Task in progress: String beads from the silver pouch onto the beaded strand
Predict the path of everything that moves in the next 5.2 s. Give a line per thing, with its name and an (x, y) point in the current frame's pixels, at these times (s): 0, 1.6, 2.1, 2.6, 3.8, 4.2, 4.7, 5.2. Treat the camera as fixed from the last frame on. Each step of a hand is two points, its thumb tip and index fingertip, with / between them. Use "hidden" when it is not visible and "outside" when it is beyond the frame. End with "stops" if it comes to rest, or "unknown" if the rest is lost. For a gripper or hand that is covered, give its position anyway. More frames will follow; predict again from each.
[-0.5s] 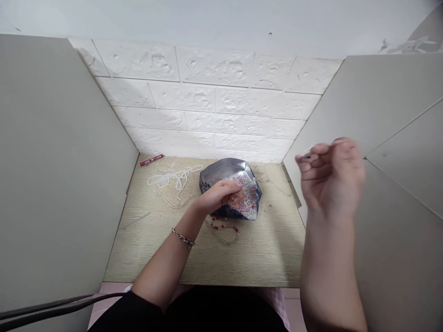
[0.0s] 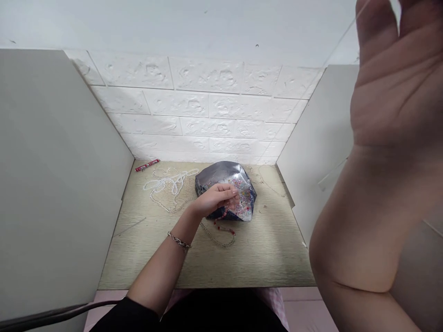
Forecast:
silver pouch of beads: (226, 190) (226, 190) (226, 190) (226, 190) (226, 190) (227, 184) (223, 180) (226, 190)
thin beaded strand: (236, 193) (242, 196) (237, 191) (229, 185) (233, 202) (224, 188) (214, 178) (219, 178)
left hand: (238, 192)/(236, 201) (244, 193)/(243, 201) (238, 184)/(237, 193) (231, 185)/(228, 192) (229, 204)/(223, 207) (222, 186)/(216, 192) (211, 176)/(207, 184) (219, 174)/(218, 186)

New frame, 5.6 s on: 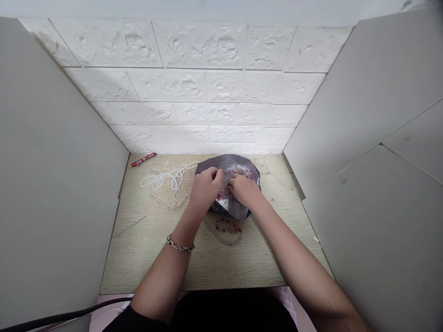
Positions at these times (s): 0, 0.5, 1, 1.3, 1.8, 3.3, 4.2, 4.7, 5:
thin beaded strand: (221, 174) (220, 173) (229, 175) (229, 175) (231, 175) (231, 176) (233, 175) (232, 175) (231, 179)
left hand: (221, 172)/(220, 183) (220, 171)/(223, 174) (230, 174)/(233, 178) (229, 174)/(231, 179) (232, 176)/(232, 175) (231, 177)/(232, 178) (234, 173)/(236, 183) stops
right hand: (231, 185)/(230, 189) (230, 181)/(230, 185) (237, 172)/(236, 170) (237, 173)/(236, 170) (235, 174)/(234, 170) (234, 174)/(233, 172) (236, 176)/(231, 176) (237, 176)/(234, 177) (238, 177)/(234, 179)

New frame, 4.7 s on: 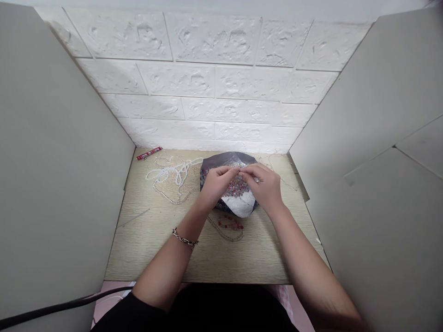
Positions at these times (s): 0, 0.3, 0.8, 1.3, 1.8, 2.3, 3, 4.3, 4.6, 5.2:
thin beaded strand: (237, 172) (236, 175) (237, 174) (235, 173) (220, 168) (232, 171) (238, 172) stops
left hand: (239, 169)/(239, 177) (237, 172)/(242, 178) (237, 165)/(246, 184) (239, 167)/(240, 177) (218, 156)/(218, 164) (236, 167)/(237, 173) (242, 169)/(244, 176) (241, 169)/(242, 178) (242, 169)/(240, 180) (243, 170)/(236, 183)
right hand: (242, 173)/(239, 173) (243, 173)/(240, 175) (245, 171)/(241, 171) (239, 178)/(233, 178) (238, 185)/(234, 188) (246, 165)/(243, 171) (246, 168)/(243, 165) (243, 168)/(239, 165) (241, 170)/(236, 167) (245, 173)/(239, 175)

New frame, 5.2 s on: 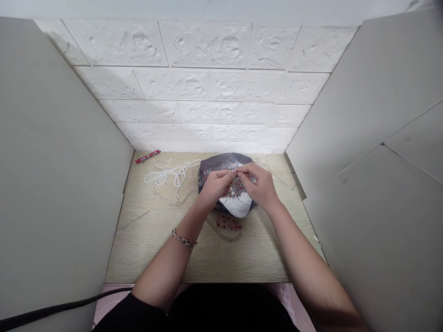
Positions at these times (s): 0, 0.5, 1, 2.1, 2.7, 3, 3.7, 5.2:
thin beaded strand: (235, 173) (232, 175) (234, 172) (198, 167) (198, 166) (198, 167) (211, 167) (214, 168)
left hand: (239, 170)/(233, 184) (232, 168)/(241, 184) (236, 170)/(239, 177) (195, 161)/(195, 166) (199, 162)/(198, 166) (199, 161)/(198, 166) (212, 163)/(211, 167) (217, 164)/(215, 168)
right hand: (241, 174)/(236, 176) (241, 177)/(234, 178) (243, 169)/(237, 167) (219, 190)/(219, 190) (218, 190)/(218, 192) (220, 190)/(220, 192) (221, 189)/(230, 175) (230, 181)/(240, 171)

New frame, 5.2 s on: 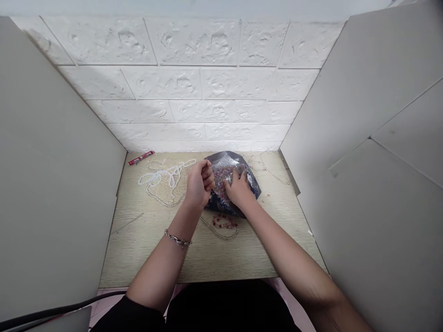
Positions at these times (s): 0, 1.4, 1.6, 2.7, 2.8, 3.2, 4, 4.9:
thin beaded strand: (208, 167) (209, 167) (209, 167) (216, 168) (221, 169) (226, 171) stops
left hand: (210, 163)/(208, 167) (210, 163)/(209, 168) (210, 163)/(210, 167) (217, 164)/(217, 170) (222, 166)/(223, 172) (229, 168)/(232, 175) stops
right hand: (225, 179)/(235, 169) (240, 179)/(238, 184) (238, 180)/(237, 184) (236, 173)/(233, 175) (236, 169)/(233, 171) (234, 167)/(232, 166) stops

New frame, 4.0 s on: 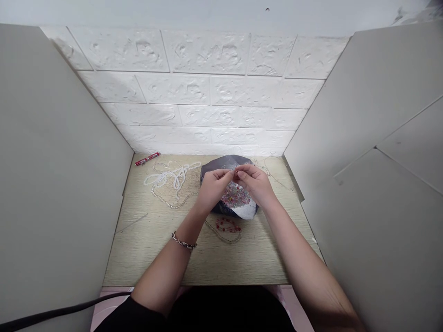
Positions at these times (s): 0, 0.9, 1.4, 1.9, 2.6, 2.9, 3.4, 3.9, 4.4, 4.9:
thin beaded strand: (233, 173) (232, 174) (233, 173) (234, 175) (236, 178) (226, 172) (217, 172) (221, 171) (232, 174) (234, 175)
left hand: (235, 172)/(240, 175) (235, 172)/(238, 178) (235, 172)/(237, 178) (236, 172)/(236, 184) (238, 175)/(240, 186) (226, 166)/(227, 174) (219, 167)/(215, 174) (222, 166)/(222, 173) (234, 174)/(236, 180) (236, 174)/(241, 177)
right hand: (239, 173)/(237, 170) (237, 173)/(236, 171) (236, 174)/(236, 172) (235, 177)/(233, 176) (244, 168)/(241, 173) (239, 178)/(236, 179) (238, 177)/(235, 180) (234, 173)/(232, 175) (241, 170)/(238, 169) (240, 171)/(238, 170)

